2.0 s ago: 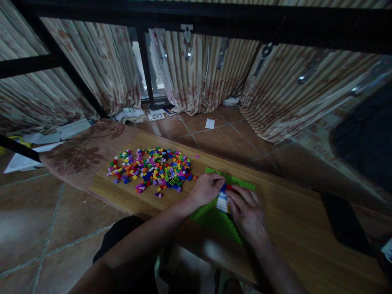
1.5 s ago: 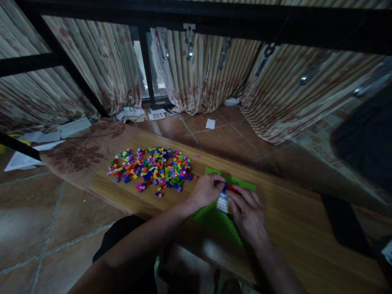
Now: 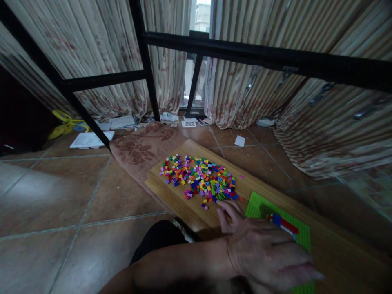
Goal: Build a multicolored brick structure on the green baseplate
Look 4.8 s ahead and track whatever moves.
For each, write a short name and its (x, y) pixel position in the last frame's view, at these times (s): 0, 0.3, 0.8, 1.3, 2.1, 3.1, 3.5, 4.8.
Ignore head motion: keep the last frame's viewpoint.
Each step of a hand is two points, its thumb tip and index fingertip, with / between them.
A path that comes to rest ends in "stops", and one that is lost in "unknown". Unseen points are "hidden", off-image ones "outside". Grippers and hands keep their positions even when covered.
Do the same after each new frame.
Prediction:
blue rectangular brick: hidden hidden hidden hidden (286, 248) (288, 242) (305, 238) (293, 230)
left hand: (328, 283)/(299, 262) (308, 252)/(287, 245) (285, 233)/(283, 241) (255, 186)/(258, 195) (289, 248)/(285, 255) (288, 242)/(286, 250) (275, 212)/(273, 209) (287, 217)/(280, 209)
right hand: (220, 206)/(215, 200) (198, 189)/(191, 184) (193, 182)/(190, 182) (215, 198)/(208, 192) (294, 256)/(289, 251) (295, 252)/(290, 241) (316, 245)/(305, 235) (311, 234)/(303, 229)

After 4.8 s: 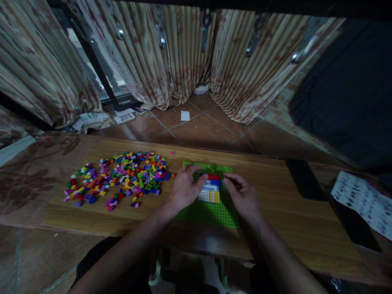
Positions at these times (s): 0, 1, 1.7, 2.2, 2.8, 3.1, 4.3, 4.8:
small blue brick: (202, 178) (202, 178) (202, 178) (202, 178) (202, 177) (199, 172) (215, 191) (214, 187)
left hand: (206, 175)/(203, 170) (211, 179)/(213, 176) (211, 179)/(213, 176) (212, 177)/(212, 174) (202, 185)/(205, 172) (202, 179)/(202, 169) (214, 195)/(213, 193) (212, 191)/(211, 185)
right hand: (224, 179)/(223, 176) (216, 179)/(217, 177) (216, 179)/(216, 177) (220, 176)/(218, 180) (224, 174)/(221, 178) (225, 173)/(222, 177) (220, 193)/(219, 191) (221, 188)/(219, 188)

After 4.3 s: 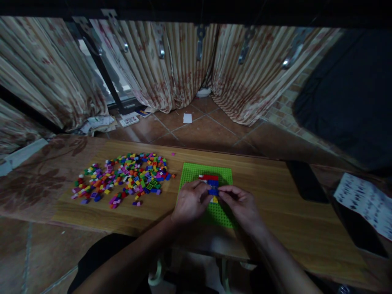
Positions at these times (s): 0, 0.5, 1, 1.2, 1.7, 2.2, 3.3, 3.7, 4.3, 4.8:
left hand: (212, 195)/(211, 194) (211, 191)/(210, 185) (209, 185)/(209, 185) (208, 184)/(208, 185) (208, 184)/(209, 188) (205, 178)/(206, 184) (230, 282)/(207, 252) (216, 247)/(202, 242) (215, 245)/(204, 235) (210, 243)/(204, 232)
right hand: (218, 193)/(217, 191) (219, 188)/(218, 188) (217, 185)/(217, 187) (217, 185)/(218, 186) (216, 185)/(217, 188) (225, 180)/(222, 188) (150, 196)/(154, 188) (150, 193)/(152, 187) (145, 196)/(145, 192) (143, 191)/(144, 188)

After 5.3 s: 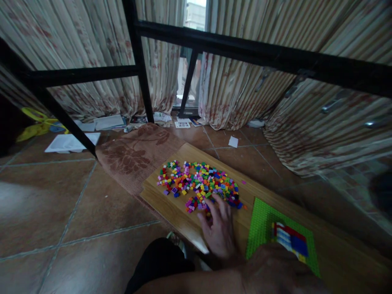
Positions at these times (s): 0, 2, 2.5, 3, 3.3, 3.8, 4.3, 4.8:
orange brick: hidden hidden (179, 189) (251, 236) (318, 281) (316, 262) (299, 227) (287, 224)
right hand: (202, 211)/(203, 198) (181, 186)/(177, 179) (179, 185)/(178, 186) (249, 252)/(239, 242) (323, 285)/(316, 272) (325, 268)/(316, 260) (306, 229)/(297, 225) (288, 221)/(279, 221)

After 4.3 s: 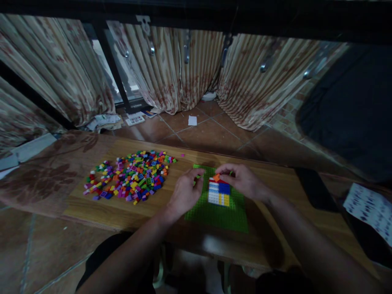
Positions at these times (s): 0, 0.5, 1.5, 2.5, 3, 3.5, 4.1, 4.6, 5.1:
orange brick: (217, 178) (213, 179) (213, 180) (213, 181) (211, 180) (208, 181) (212, 179) stops
left hand: (202, 178)/(208, 174) (208, 180)/(212, 184) (210, 183)/(212, 181) (210, 188)/(212, 180) (210, 185)/(213, 177) (203, 185)/(210, 176) (210, 181)/(217, 181) stops
right hand: (220, 177)/(216, 177) (214, 177)/(207, 180) (212, 178)/(208, 177) (215, 173)/(210, 172) (240, 182)/(236, 180) (245, 183)/(242, 180) (240, 187)/(235, 186) stops

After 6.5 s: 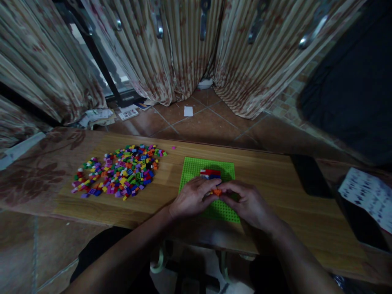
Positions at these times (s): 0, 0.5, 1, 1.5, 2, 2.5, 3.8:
left hand: (218, 197)/(220, 183) (206, 185)/(211, 174) (205, 183)/(209, 175) (214, 197)/(214, 198) (213, 197)/(215, 193) (215, 196)/(214, 193) (216, 194)/(215, 196)
right hand: (220, 196)/(216, 192) (222, 193)/(220, 192) (221, 194)/(221, 193) (217, 195)/(226, 201) (218, 194)/(225, 204) (219, 192)/(226, 204) (218, 189)/(226, 202)

